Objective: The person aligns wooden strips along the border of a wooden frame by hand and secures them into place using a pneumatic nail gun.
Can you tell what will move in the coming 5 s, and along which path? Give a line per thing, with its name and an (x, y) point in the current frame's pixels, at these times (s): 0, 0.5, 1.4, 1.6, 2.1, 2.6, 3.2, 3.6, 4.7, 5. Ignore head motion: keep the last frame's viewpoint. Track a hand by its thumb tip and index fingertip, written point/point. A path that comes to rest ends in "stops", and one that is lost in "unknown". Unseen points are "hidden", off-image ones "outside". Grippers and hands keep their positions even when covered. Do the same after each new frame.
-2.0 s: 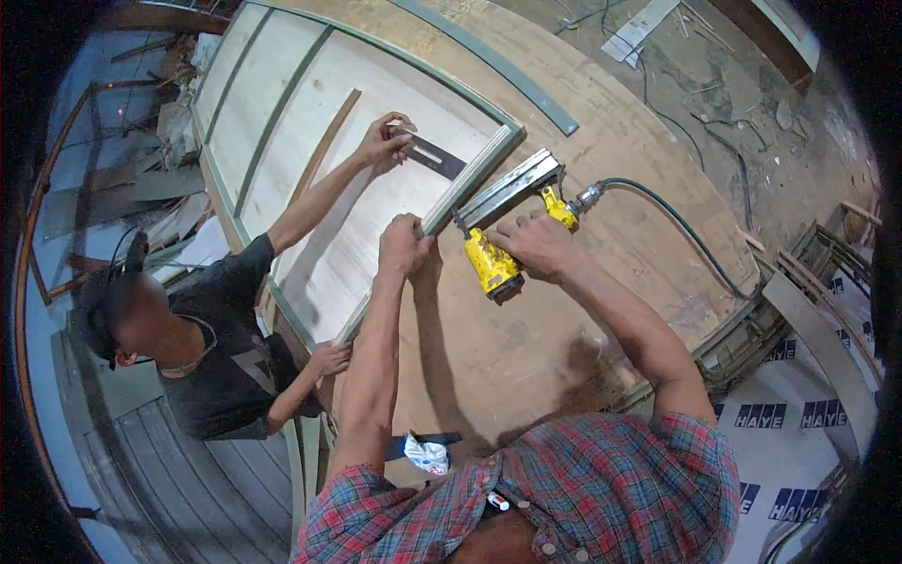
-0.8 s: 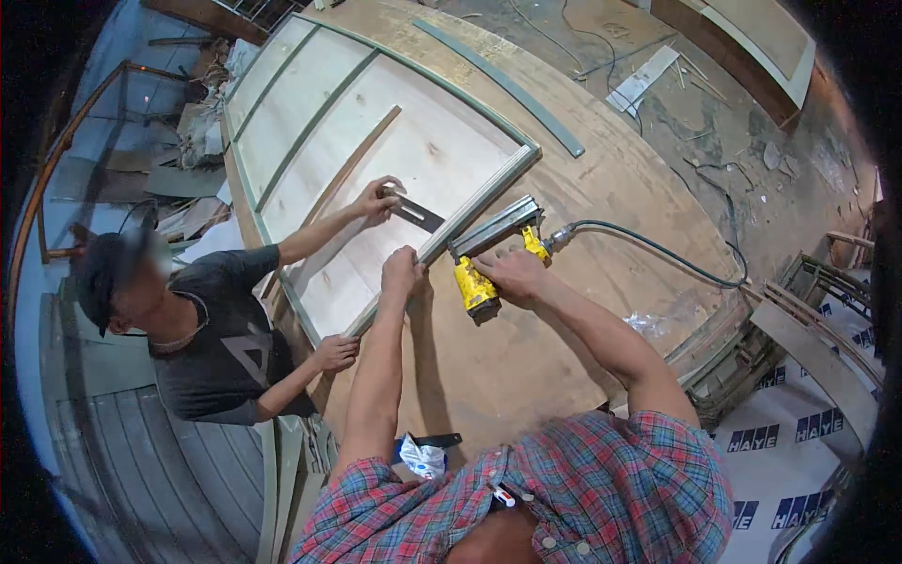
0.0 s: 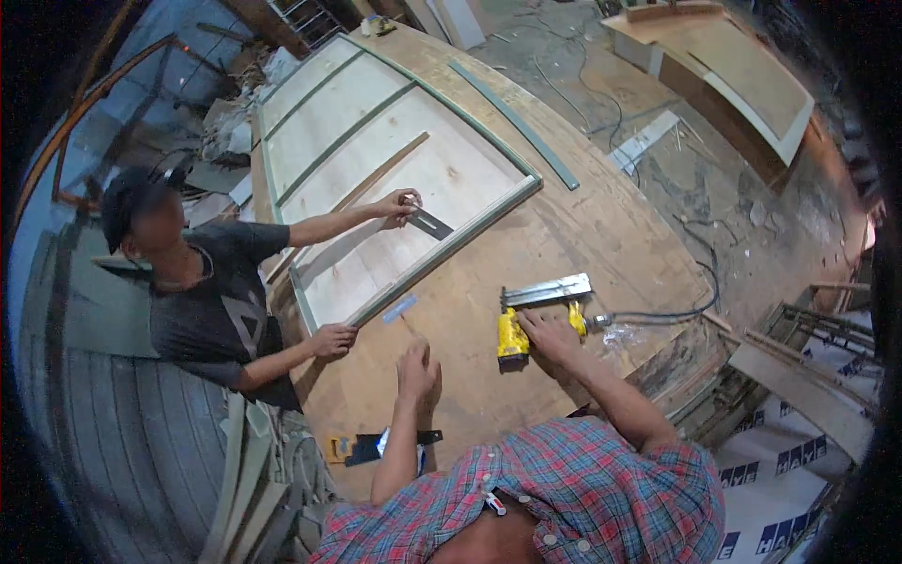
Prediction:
yellow pneumatic nail gun: (538, 317) (548, 335) (534, 352) stops
long thin wooden strip: (345, 196) (345, 196) (345, 196) (345, 196) (345, 196) (345, 196) (345, 196) (345, 196) (424, 276) (424, 280)
left hand: (434, 355)/(426, 340) (459, 386)/(449, 371) (616, 269)/(597, 255) (619, 273)/(599, 261) (588, 278)/(580, 278) (581, 283)/(567, 288) (583, 299)/(573, 308) (593, 281)/(589, 298) (596, 271)/(597, 294) (600, 274)/(602, 295)
right hand: (532, 330)/(521, 309) (558, 337)/(546, 312) (741, 399)/(743, 395) (750, 392)/(751, 388) (787, 272)/(785, 273) (700, 135)/(696, 134) (564, 140)/(555, 145) (510, 131)/(506, 136) (469, 259)/(453, 251) (473, 259)/(453, 250)

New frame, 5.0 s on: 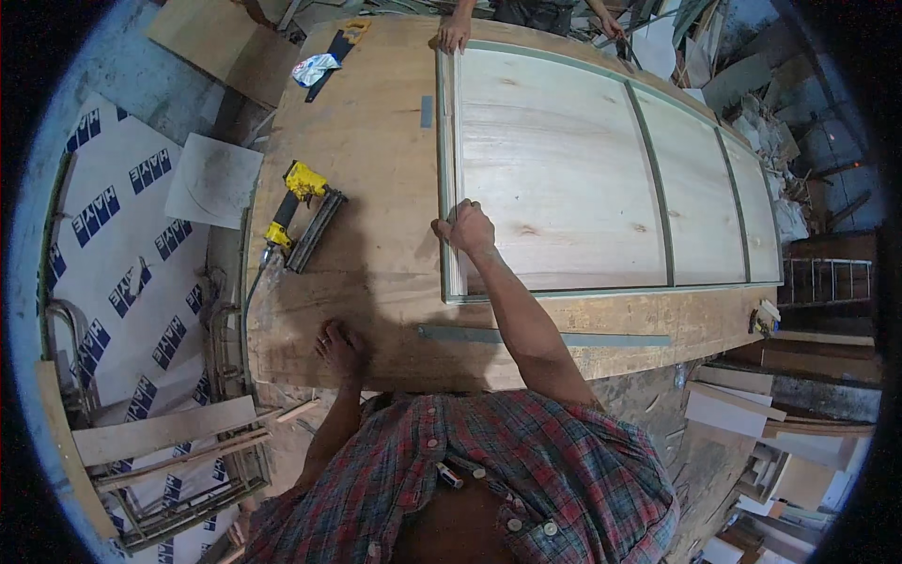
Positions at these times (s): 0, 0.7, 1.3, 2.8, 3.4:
right hand: (442, 220)/(469, 209) (441, 223)/(471, 210) (457, 216)/(470, 208) (474, 208)/(483, 209) (469, 212)/(479, 214)

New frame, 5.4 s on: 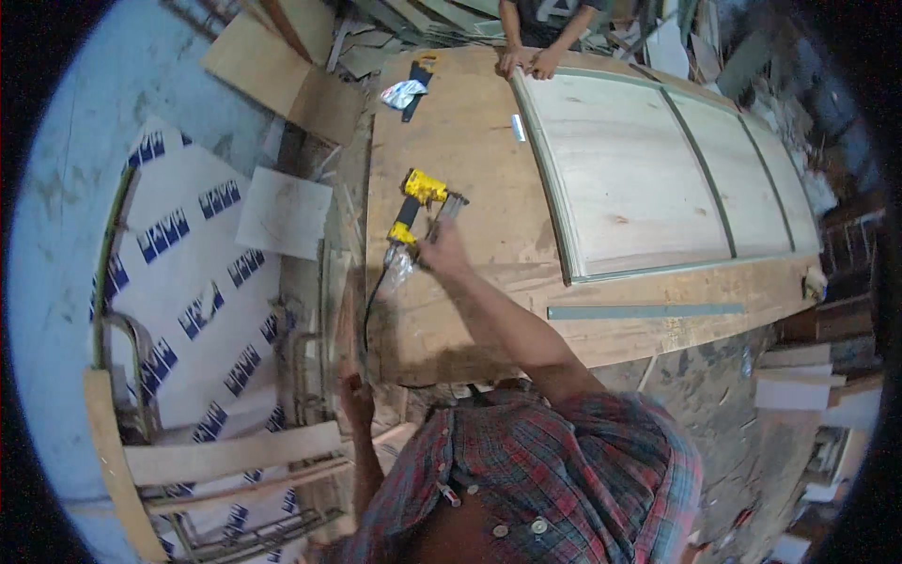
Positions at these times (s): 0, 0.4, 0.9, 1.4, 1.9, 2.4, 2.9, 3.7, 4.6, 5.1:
yellow pneumatic nail gun: (421, 209) (425, 212) (560, 280) (644, 294) (612, 290) (616, 290) (623, 287) (605, 258) (588, 230) (597, 219)
long thin wooden strip: (548, 169) (548, 169) (548, 169) (548, 169) (566, 188) (566, 199) (567, 202) (555, 193) (543, 177) (536, 173)
left hand: (365, 379)/(356, 373) (399, 430)/(394, 427) (307, 381)/(304, 376) (518, 244)/(508, 227) (554, 225)/(530, 207) (555, 230)/(532, 204) (556, 231)/(530, 209) (544, 194)/(524, 177) (542, 161)/(508, 150) (536, 160)/(500, 152)
right hand: (420, 235)/(434, 212) (398, 216)/(433, 198) (565, 270)/(565, 277) (656, 290)/(647, 285) (614, 285)/(613, 293) (619, 288)/(617, 296) (621, 288)/(623, 294) (610, 257)/(604, 264) (594, 227)/(587, 229) (602, 212)/(593, 217)

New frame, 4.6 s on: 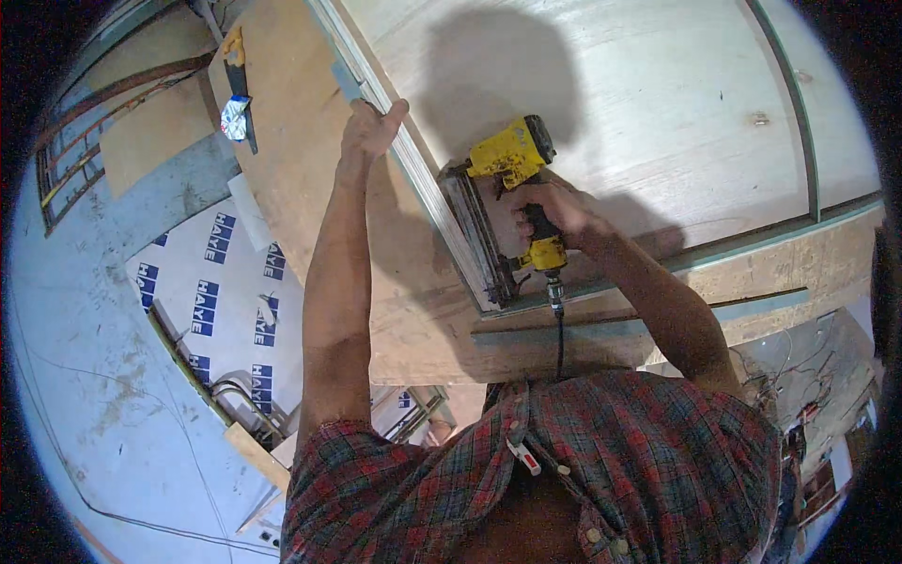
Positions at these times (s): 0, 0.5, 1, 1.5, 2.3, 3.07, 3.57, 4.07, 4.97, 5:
yellow pneumatic nail gun: (503, 204) (504, 197) (458, 127) (461, 126) (462, 120) (449, 96) (422, 65) (452, 70) outside outside
long thin wooden strip: (409, 141) (403, 129) (385, 115) (390, 116) (389, 113) (394, 112) (380, 106) (398, 115) stops
left hand: (405, 102)/(360, 106) (399, 103)/(358, 108) (385, 61)/(363, 88) (382, 67)/(363, 84) (378, 57)/(359, 76) (364, 48)/(348, 61) (356, 26)/(332, 56) (367, 73)/(365, 96) (470, 212)/(429, 206) (469, 211)/(428, 206)
right hand: (512, 196)/(505, 196) (510, 182)/(502, 185) (462, 113)/(460, 120) (464, 114)/(466, 121) (459, 110)/(459, 116) (438, 90)/(439, 94) (421, 59)/(418, 59) (450, 57)/(446, 63) outside outside

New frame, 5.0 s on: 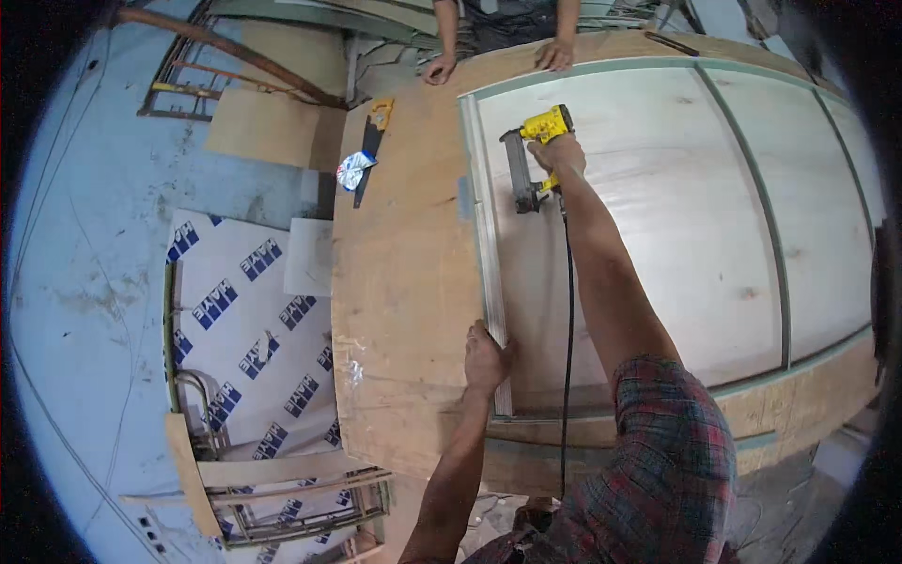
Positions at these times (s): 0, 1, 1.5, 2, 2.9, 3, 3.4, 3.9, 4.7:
yellow pneumatic nail gun: (538, 154) (516, 124) (518, 118) (519, 118) (536, 111) (517, 118) (535, 115) (519, 120) (534, 121)
left hand: (511, 337)/(479, 322) (514, 352)/(476, 328) (487, 211)/(476, 198) (501, 213)/(476, 198) (514, 211)/(489, 196) (501, 212)/(476, 197) stops
right hand: (526, 145)/(559, 143) (508, 101)/(529, 109) (511, 101)/(525, 111) (503, 104)/(526, 108) (520, 106)/(530, 99) (507, 110)/(517, 100) (518, 105)/(535, 108) (509, 108)/(512, 101) (507, 112)/(522, 108)

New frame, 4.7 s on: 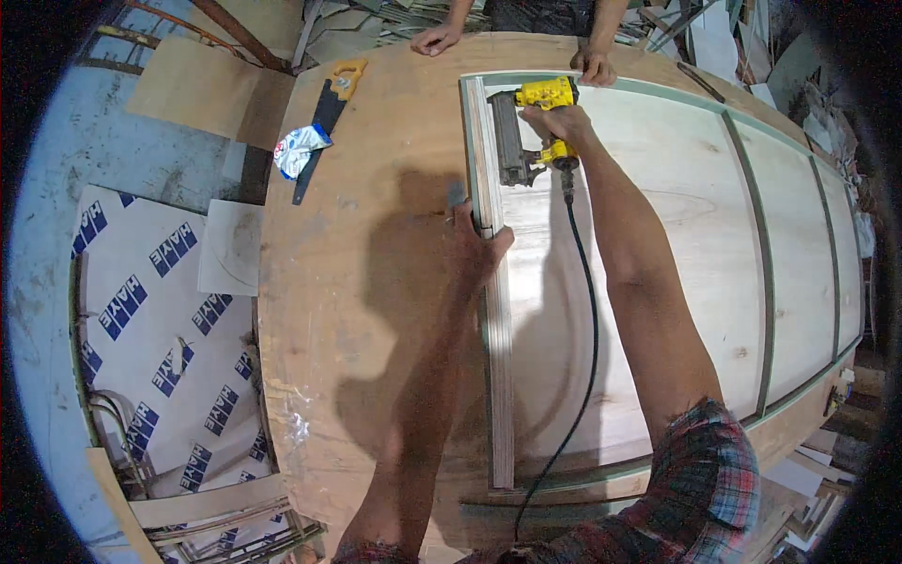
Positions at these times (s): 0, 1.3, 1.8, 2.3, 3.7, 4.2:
yellow pneumatic nail gun: (533, 125) (525, 166) (536, 244) (520, 279) (608, 552) hidden
left hand: (493, 232)/(464, 211) (485, 231)/(457, 216) (451, 307)/(453, 302) (476, 399)/(466, 398) (471, 467)/(470, 442) (554, 438)/(557, 412)
right hand: (506, 109)/(519, 107) (516, 161)/(527, 163) (532, 237)/(554, 233) (529, 268)/(546, 254) (620, 561)/(616, 554) unknown

